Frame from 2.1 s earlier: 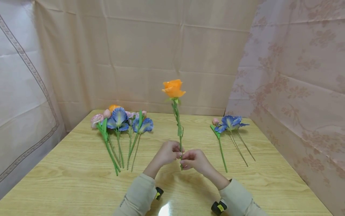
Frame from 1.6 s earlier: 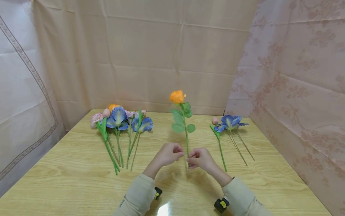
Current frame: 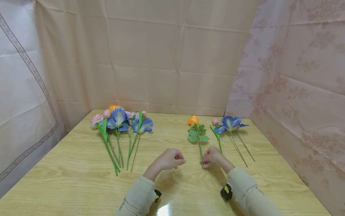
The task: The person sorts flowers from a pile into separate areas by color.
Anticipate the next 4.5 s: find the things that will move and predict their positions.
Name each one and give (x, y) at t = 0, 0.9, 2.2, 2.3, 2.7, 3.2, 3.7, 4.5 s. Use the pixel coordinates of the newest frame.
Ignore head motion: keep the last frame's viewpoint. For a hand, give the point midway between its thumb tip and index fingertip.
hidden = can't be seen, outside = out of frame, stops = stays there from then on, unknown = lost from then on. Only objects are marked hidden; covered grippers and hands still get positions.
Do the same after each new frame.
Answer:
left hand: (185, 162) (184, 164) (157, 141) (151, 139) (122, 146) (116, 152) (112, 156) (112, 152)
right hand: (203, 160) (202, 159) (190, 161) (189, 162) (189, 163) (188, 164) stops

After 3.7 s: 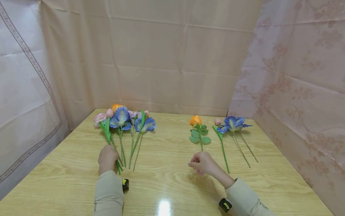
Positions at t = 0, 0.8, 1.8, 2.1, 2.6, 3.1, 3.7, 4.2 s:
pink tulip with green leaves: (109, 137) (111, 135) (130, 123) (142, 121) (155, 118) (177, 122) (182, 122) (185, 122)
left hand: (115, 155) (115, 151) (134, 141) (145, 141) (157, 143) (177, 147) (183, 147) (185, 147)
right hand: (190, 165) (190, 166) (188, 159) (187, 157) (188, 150) (185, 152) (180, 156) (187, 154)

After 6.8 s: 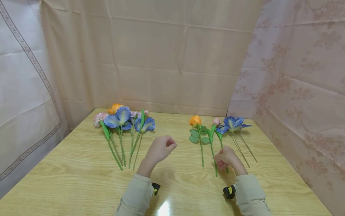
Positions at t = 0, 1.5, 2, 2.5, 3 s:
blue iris with thin stem: (120, 126) (120, 126) (120, 122) (122, 111) (137, 104)
left hand: (177, 145) (122, 139) (121, 137) (125, 129) (141, 123)

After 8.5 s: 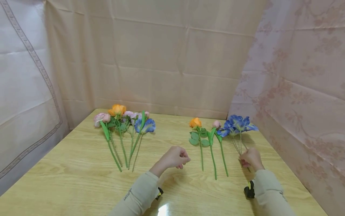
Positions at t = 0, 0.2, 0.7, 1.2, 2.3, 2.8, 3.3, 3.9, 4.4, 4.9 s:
left hand: (189, 161) (190, 161) (185, 155) (150, 136) (116, 154) (113, 155) (118, 154) (114, 152) (114, 152) (108, 148)
right hand: (241, 158) (242, 159) (239, 153) (231, 150) (229, 152) (228, 153) (228, 153) (227, 154) stops

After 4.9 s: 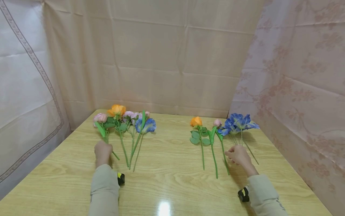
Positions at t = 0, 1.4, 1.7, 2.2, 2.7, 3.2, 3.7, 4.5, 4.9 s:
pink tulip with green leaves: (104, 137) (137, 121) (157, 122) (179, 127) (181, 126) (184, 128) (193, 129) (214, 138) (214, 140)
left hand: (109, 148) (142, 134) (160, 138) (180, 146) (184, 148) (186, 150) (188, 151) (187, 155) (187, 157)
right hand: (226, 154) (205, 150) (193, 152) (180, 159) (182, 159) (185, 160) (196, 156) (216, 155) (218, 159)

